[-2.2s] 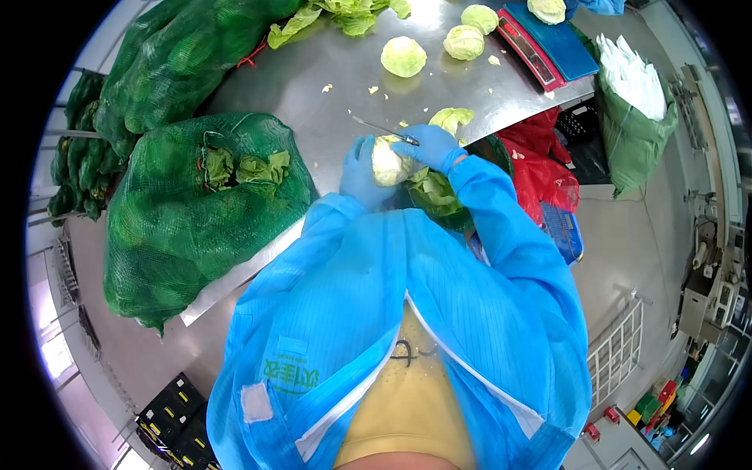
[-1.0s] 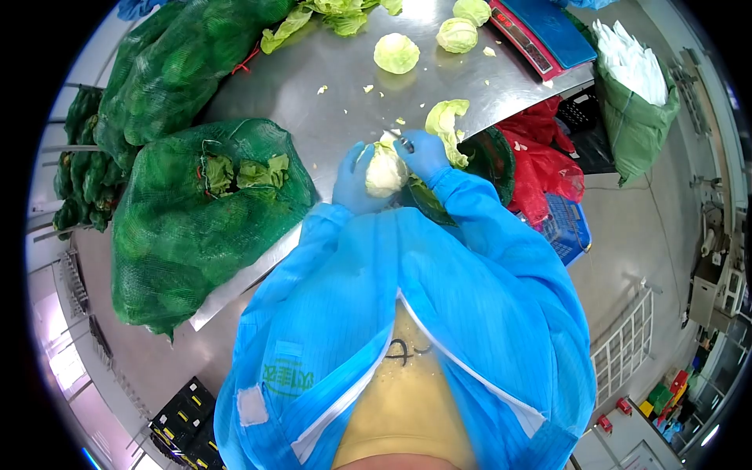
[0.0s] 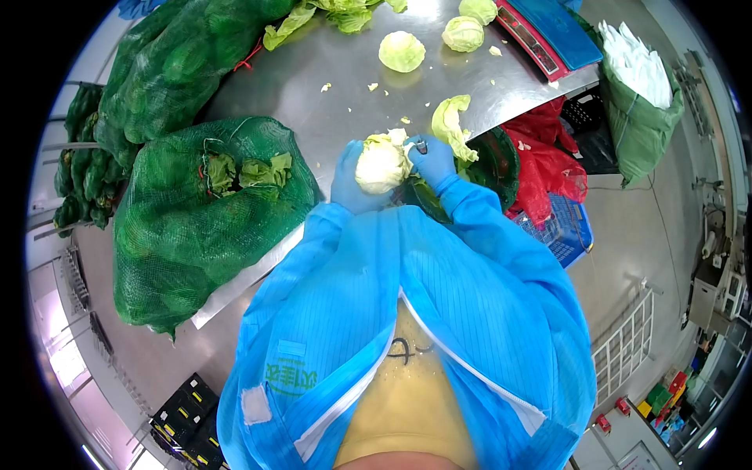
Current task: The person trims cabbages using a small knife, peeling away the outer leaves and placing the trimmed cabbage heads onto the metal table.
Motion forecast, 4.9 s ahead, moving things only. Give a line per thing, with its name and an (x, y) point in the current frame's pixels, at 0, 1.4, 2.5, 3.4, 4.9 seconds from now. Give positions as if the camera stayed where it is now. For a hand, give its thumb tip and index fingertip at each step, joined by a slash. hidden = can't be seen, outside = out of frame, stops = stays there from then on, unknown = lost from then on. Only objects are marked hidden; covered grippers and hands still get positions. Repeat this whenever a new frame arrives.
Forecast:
pale green cabbage head: (382, 164) (368, 156) (376, 155) (370, 147) (355, 147)
small curved knife: (414, 145) (384, 134) (385, 135) (388, 149) (396, 130)
left hand: (389, 190)/(360, 145) (385, 178)/(346, 139) (394, 178)/(355, 136) (386, 169)/(347, 132) (367, 160)/(329, 134)
right hand: (408, 150)/(408, 144) (385, 160)/(391, 140) (390, 158)/(397, 148) (407, 163)/(403, 149) (382, 148)/(389, 142)

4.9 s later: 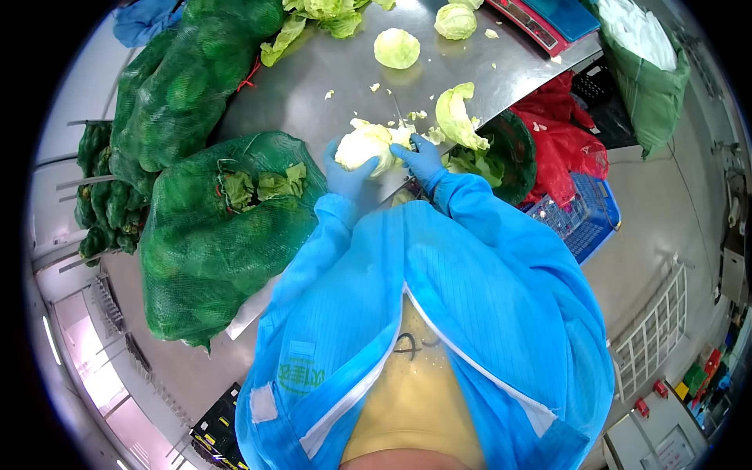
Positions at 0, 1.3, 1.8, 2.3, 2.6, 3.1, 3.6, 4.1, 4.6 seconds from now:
pale green cabbage head: (364, 149) (379, 148) (400, 141) (377, 152) (368, 157) (370, 162) (363, 159) (365, 158) (372, 156)
small curved knife: (403, 127) (439, 161) (446, 138) (446, 136) (451, 119) (416, 139) (372, 151) (373, 152) (385, 150)
left hand: (377, 160)/(337, 139) (347, 156)/(367, 127) (408, 178)/(382, 132) (342, 166)/(381, 139) (365, 186)/(353, 136) (390, 198)/(339, 137) (388, 176)/(336, 148) (393, 176)/(338, 149) (395, 177)/(343, 147)
right hand: (391, 147)/(399, 139) (435, 145)/(418, 147) (444, 133)/(418, 132) (422, 154)/(420, 132) (429, 140)/(427, 122) (401, 142)/(406, 137) (384, 166)/(389, 131) (384, 165)/(388, 134) (390, 160)/(394, 138)

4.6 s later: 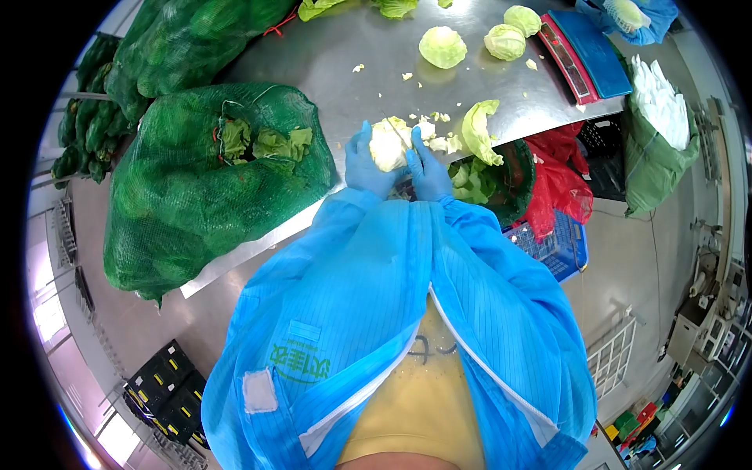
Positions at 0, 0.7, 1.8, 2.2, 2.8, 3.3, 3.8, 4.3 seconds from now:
pale green cabbage head: (390, 143) (388, 145) (397, 150) (394, 151) (378, 151) stops
small curved knife: (404, 142) (400, 141) (419, 156) (414, 121) (438, 136) (457, 145) (415, 137) (402, 126)
large loose cabbage leaf: (478, 130) (478, 130) (478, 130) (478, 130) (478, 130) (487, 138) (490, 144) (490, 144)
left hand: (406, 171)/(365, 126) (406, 170)/(363, 130) (412, 178)/(373, 133) (410, 179)/(368, 133) (398, 178)/(350, 135) (396, 183)/(352, 137) stops
right hand: (407, 153)/(416, 133) (405, 159)/(418, 131) (420, 151)/(422, 139) (402, 141)/(420, 118) (420, 145)/(420, 141) (443, 146)/(447, 140) (396, 143)/(402, 136) (399, 142)/(412, 139)

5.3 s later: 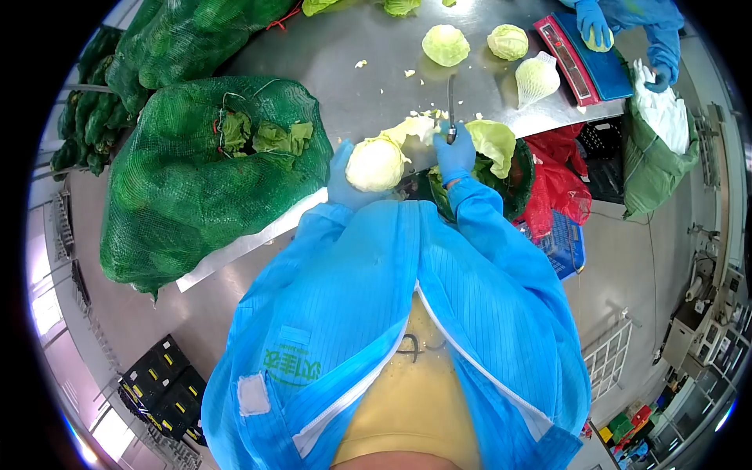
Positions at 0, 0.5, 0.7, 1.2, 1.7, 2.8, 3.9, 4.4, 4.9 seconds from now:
pale green cabbage head: (375, 164) (380, 174) (380, 178) (372, 161) (405, 155) (404, 145) (389, 146) (390, 152) (393, 155)
small curved knife: (451, 115) (400, 104) (433, 105) (492, 139) (441, 117) (444, 124) (424, 132) (453, 123) (426, 135)
left hand: (391, 191)/(359, 141) (385, 198)/(361, 161) (379, 197)/(360, 163) (397, 183)/(362, 137) (415, 191)/(377, 130) (420, 176)/(376, 128) (410, 169)/(367, 136) (405, 175)/(367, 140) (408, 178)/(371, 143)
right hand: (438, 135)/(446, 135) (401, 128)/(412, 128) (417, 126)/(425, 132) (467, 149)/(468, 155) (438, 140)/(428, 127) (427, 153)/(433, 127) (408, 164)/(424, 139) (438, 149)/(445, 139) (419, 152)/(426, 142)

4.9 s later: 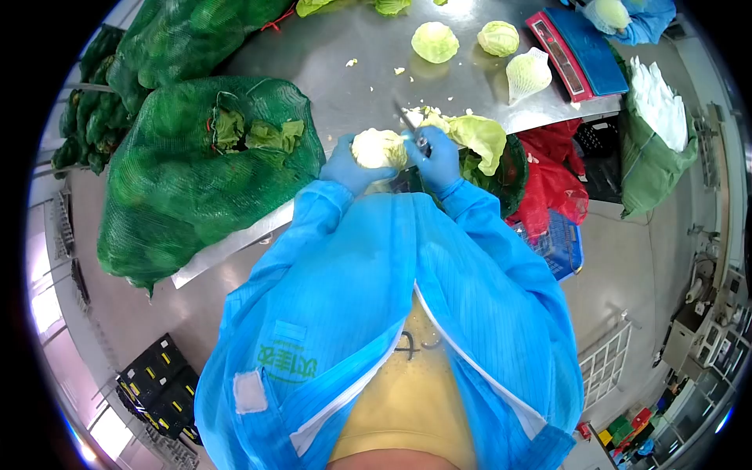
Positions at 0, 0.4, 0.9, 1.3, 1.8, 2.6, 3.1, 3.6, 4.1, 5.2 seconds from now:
pale green cabbage head: (380, 150) (378, 148) (379, 151) (378, 149) (387, 152) (365, 137) (355, 127) (368, 132) (375, 156) (388, 160)
small curved knife: (412, 129) (395, 125) (407, 140) (389, 128) (415, 127) (408, 131) (422, 101) (425, 101) (432, 133) (409, 151)
left hand: (394, 173)/(359, 139) (390, 171)/(356, 138) (392, 175)/(363, 134) (394, 173)/(364, 135) (402, 177)/(366, 138) (365, 148)/(339, 132) (315, 118)/(358, 115) (325, 119)/(387, 116) (328, 143)/(381, 131) (369, 179)/(388, 122)
right hand: (406, 146)/(413, 136) (393, 157)/(404, 126) (396, 148)/(400, 131) (392, 155)/(402, 145) (395, 149)/(401, 149) (392, 131)/(390, 125) (402, 113)/(396, 105) (407, 114)/(400, 102) (402, 147)/(409, 119) (429, 177)/(440, 174)

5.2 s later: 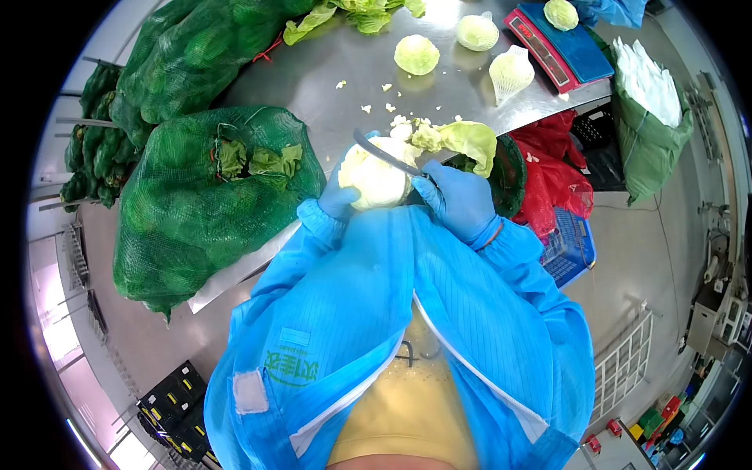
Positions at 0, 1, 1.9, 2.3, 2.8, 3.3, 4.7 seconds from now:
pale green cabbage head: (377, 173) (374, 156) (354, 132) (360, 124) (416, 116) (454, 92) (458, 42)
small curved knife: (395, 161) (432, 150) (436, 103) (447, 116) (503, 136) (508, 199) (532, 209)
large loose cabbage leaf: (471, 143) (471, 143) (471, 143) (471, 143) (471, 143) (471, 143) (489, 154)
left hand: (358, 191)/(376, 136) (387, 207)/(358, 117) (363, 158)/(345, 129) (367, 150)/(351, 125) (406, 140)/(410, 119) (438, 72)/(453, 82) (473, 178)/(475, 145)
right hand: (416, 183)/(428, 180) (401, 169)/(413, 129) (400, 156)/(413, 125) (408, 149)/(419, 133) (474, 155)/(479, 149) (485, 210)/(487, 205) (509, 214)/(521, 200)

